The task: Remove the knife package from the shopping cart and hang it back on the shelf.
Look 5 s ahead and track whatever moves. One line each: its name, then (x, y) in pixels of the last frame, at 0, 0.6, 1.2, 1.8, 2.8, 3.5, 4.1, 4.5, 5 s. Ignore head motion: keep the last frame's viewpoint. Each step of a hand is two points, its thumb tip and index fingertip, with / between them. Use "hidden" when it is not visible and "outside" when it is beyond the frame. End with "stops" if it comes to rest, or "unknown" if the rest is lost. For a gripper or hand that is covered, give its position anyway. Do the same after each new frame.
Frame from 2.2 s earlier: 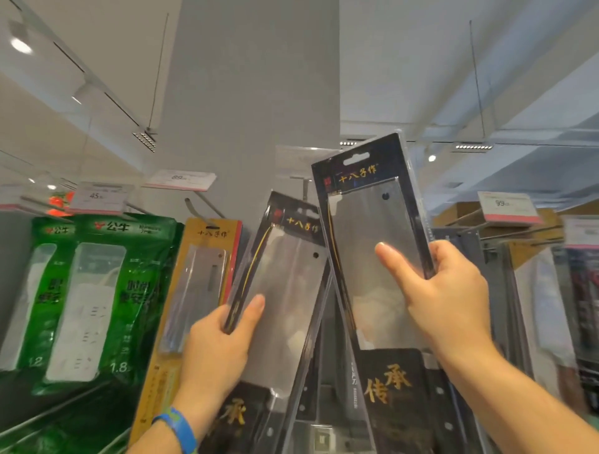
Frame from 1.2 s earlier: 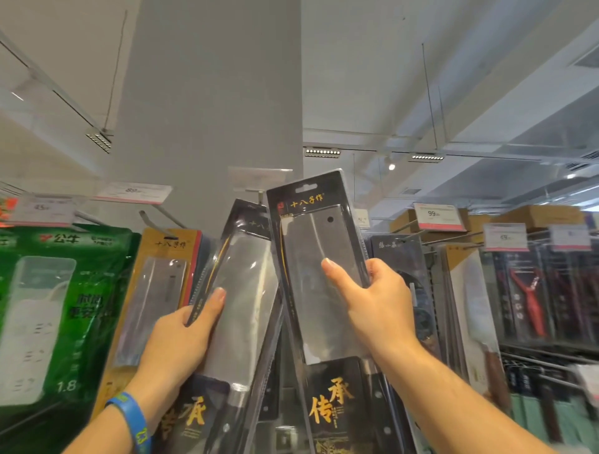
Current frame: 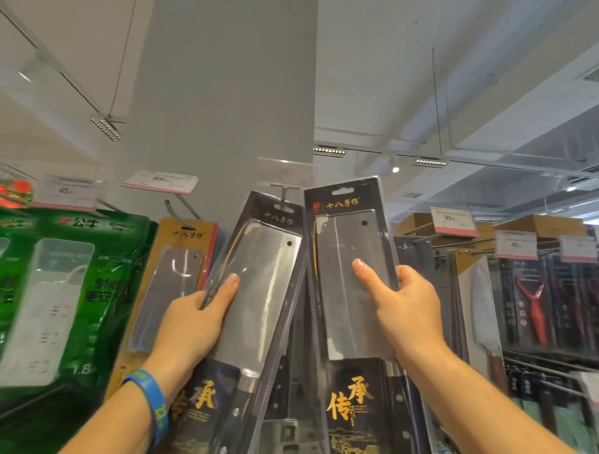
black cleaver package with gold lettering: (361, 316) (347, 316) (349, 323) (291, 318) (275, 333) (282, 331) (286, 330) (287, 333) (299, 329)
black cleaver package with gold lettering: (251, 323) (241, 331) (231, 367) stops
79.00 price tag in clear holder: (285, 171) (285, 171) (285, 171) (287, 179) (283, 194) (283, 193) (287, 190) stops
left hand: (234, 276)/(225, 312) (239, 278)/(228, 319) (275, 216)/(255, 175) (273, 176)/(269, 185) (277, 185)/(264, 195) (276, 185)/(265, 196) (279, 184)/(266, 194) stops
right hand: (361, 261)/(386, 285) (346, 265)/(375, 287) (348, 281)/(373, 309) (294, 279)/(312, 300) (280, 287)/(295, 307) (284, 286)/(305, 305) (288, 277)/(302, 304) (290, 275)/(299, 302) (304, 266)/(306, 297)

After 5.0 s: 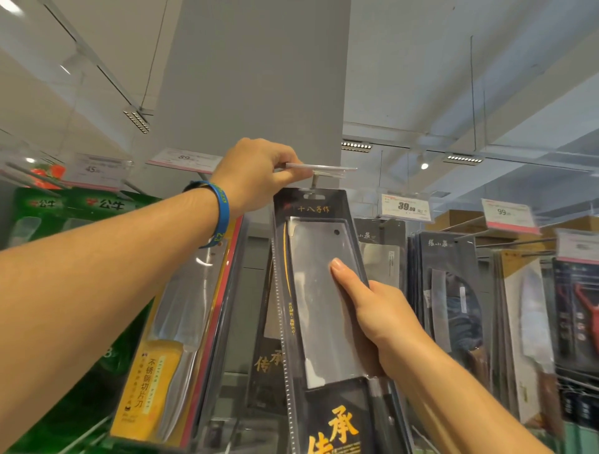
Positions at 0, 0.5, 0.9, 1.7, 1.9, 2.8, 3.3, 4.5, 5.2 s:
black cleaver package with gold lettering: (329, 328) (327, 321) (292, 322) (295, 331) (297, 309) stops
79.00 price tag in clear holder: (321, 169) (320, 169) (316, 184) stops
yellow cleaver package: (178, 328) (178, 328) (178, 328) (178, 328) (178, 328) (178, 328) (178, 305) (214, 300) (201, 291)
bunch of black knife packages: hidden hidden hidden hidden hidden hidden hidden (240, 272) (221, 296)
left hand: (312, 165)/(299, 173) (314, 165)/(296, 177) (303, 182)/(305, 171) (305, 212)/(306, 171) (305, 235)/(303, 192) (184, 297)/(181, 278) (180, 274)/(165, 272) (169, 266)/(151, 275) (128, 240)/(162, 280)
right hand: (337, 258)/(336, 293) (329, 259)/(338, 290) (303, 267)/(319, 291) (316, 310)/(331, 336) (340, 302)/(353, 329) (237, 326)/(237, 339) (210, 297)/(225, 289) (234, 282)/(219, 288) (214, 290)/(217, 268)

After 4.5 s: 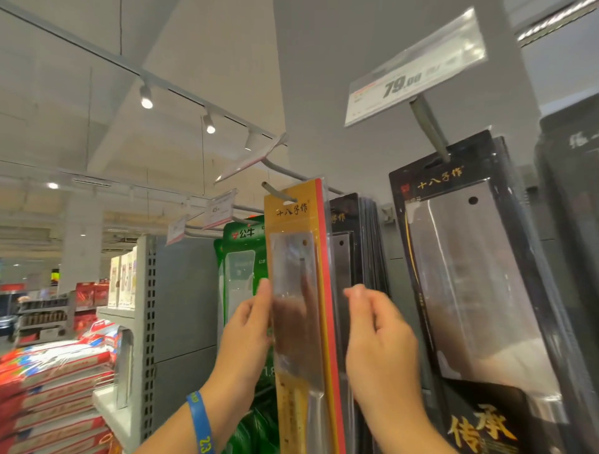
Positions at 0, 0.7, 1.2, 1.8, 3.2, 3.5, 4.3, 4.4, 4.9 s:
yellow cleaver package: (299, 323) (299, 308) (296, 309) (299, 311) (302, 317) (298, 313) stops
bunch of black knife packages: (358, 271) (357, 305) (362, 313) (360, 313) (361, 323) stops
left hand: (269, 283)/(278, 293) (244, 263)/(297, 295) (235, 260)/(296, 287) (242, 258)/(302, 283) (353, 305)/(284, 242) (346, 307)/(287, 247) (351, 307)/(292, 246) (350, 308)/(291, 247) (344, 309)/(288, 242)
right hand: (352, 287)/(337, 299) (349, 298)/(349, 270) (383, 276)/(379, 263) (355, 293)/(354, 282) (361, 275)/(362, 245) (380, 263)/(379, 253) (365, 274)/(364, 264) (365, 276)/(362, 266) (369, 274)/(369, 261)

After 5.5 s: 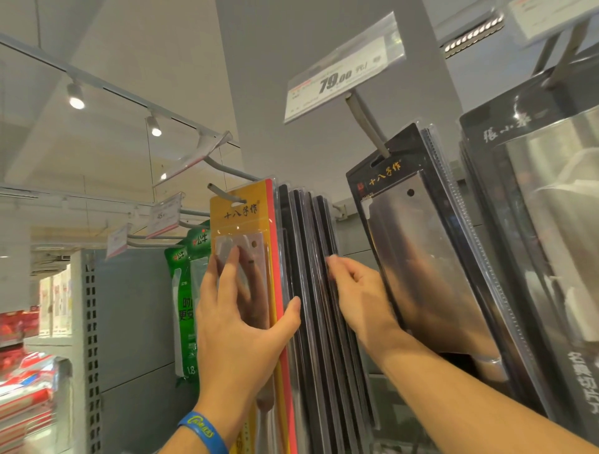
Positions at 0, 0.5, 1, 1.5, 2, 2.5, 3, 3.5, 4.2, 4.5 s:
black cleaver package with gold lettering: (433, 283) (433, 283) (433, 283) (433, 283) (433, 283) (433, 283) (430, 292) (442, 309) (438, 290) (419, 283)
yellow cleaver package: (251, 314) (253, 316) (253, 316) (250, 330) (273, 344) (272, 298) stops
bunch of black knife packages: (318, 314) (320, 316) (320, 315) (312, 324) (326, 284) stops
left hand: (302, 306)/(236, 246) (304, 306)/(235, 245) (304, 307)/(237, 243) (309, 320)/(234, 259) (316, 352)/(247, 283) (391, 265)/(369, 258) (467, 278)/(360, 235) (486, 277)/(357, 236) (491, 257)/(352, 240) (456, 217)/(341, 217)
right hand: (331, 260)/(325, 260) (340, 259)/(332, 258) (332, 261)/(316, 264) (329, 280)/(341, 261) (360, 364)/(348, 329) (454, 286)/(471, 237) (452, 288)/(478, 246) (446, 304)/(444, 260) (440, 290)/(442, 245) (414, 255)/(411, 221)

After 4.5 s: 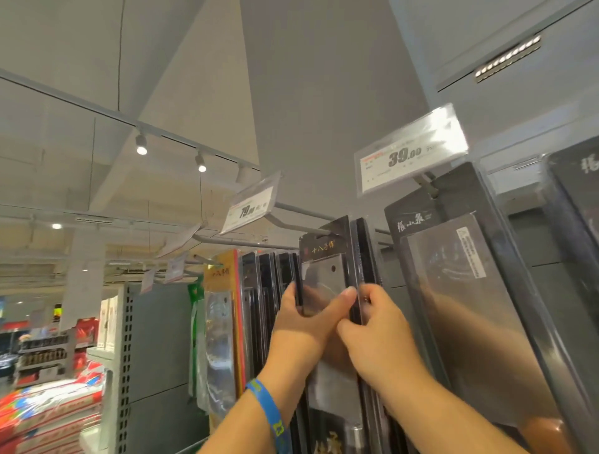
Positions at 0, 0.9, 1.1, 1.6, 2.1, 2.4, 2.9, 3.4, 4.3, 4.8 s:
black cleaver package with gold lettering: (332, 346) (302, 357) (311, 358) (306, 348) (299, 364) (300, 357) (306, 365) (314, 358) (315, 368) (319, 395)
black cleaver package with gold lettering: (367, 262) (367, 262) (362, 276) (362, 328) (363, 347) (354, 345) (356, 347) (363, 359) (359, 367) hidden
left hand: (356, 297)/(299, 278) (324, 296)/(302, 295) (334, 295)/(307, 291) (318, 291)/(305, 297) (353, 310)/(280, 249) (341, 309)/(274, 249) (353, 311)/(278, 250) (356, 308)/(286, 252) (364, 320)/(284, 265) (396, 352)/(393, 336)
right hand: (337, 320)/(338, 292) (309, 328)/(310, 317) (358, 298)/(357, 288) (349, 307)/(378, 276) (348, 317)/(372, 294) (332, 327)/(336, 326) (339, 326)/(342, 323) (358, 305)/(381, 277) (364, 296)/(357, 280) (461, 343)/(447, 313)

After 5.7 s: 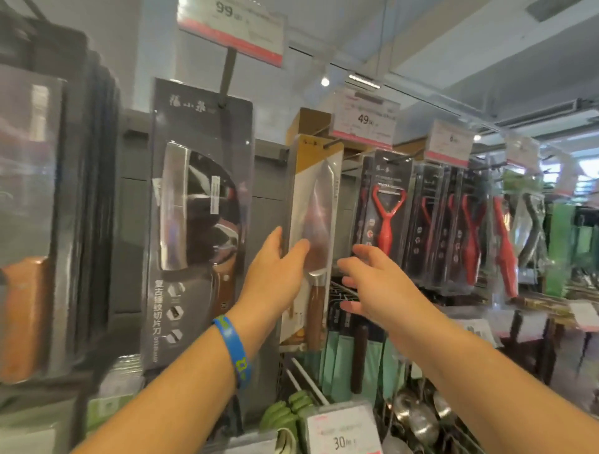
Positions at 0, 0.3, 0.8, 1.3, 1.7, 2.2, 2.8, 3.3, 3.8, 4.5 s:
white and gold knife package: (314, 239) (314, 245) (315, 238) (329, 228) (322, 228) (324, 234) (318, 232) (317, 231) (322, 230) (318, 237)
left hand: (303, 234)/(280, 217) (303, 219)/(281, 209) (308, 210)/(303, 193) (307, 217)/(325, 221) (300, 214)/(288, 204) (292, 221)/(284, 204) (282, 227)/(285, 209) (283, 226)/(279, 214) (296, 234)/(283, 209) (305, 240)/(276, 209)
right hand: (335, 254)/(345, 235) (320, 217)/(347, 205) (317, 202)/(316, 210) (324, 209)/(334, 216) (303, 199)/(320, 210) (315, 199)/(335, 204) (308, 202)/(320, 207) (301, 205)/(308, 214) (300, 216)/(317, 211) (300, 219)/(333, 203)

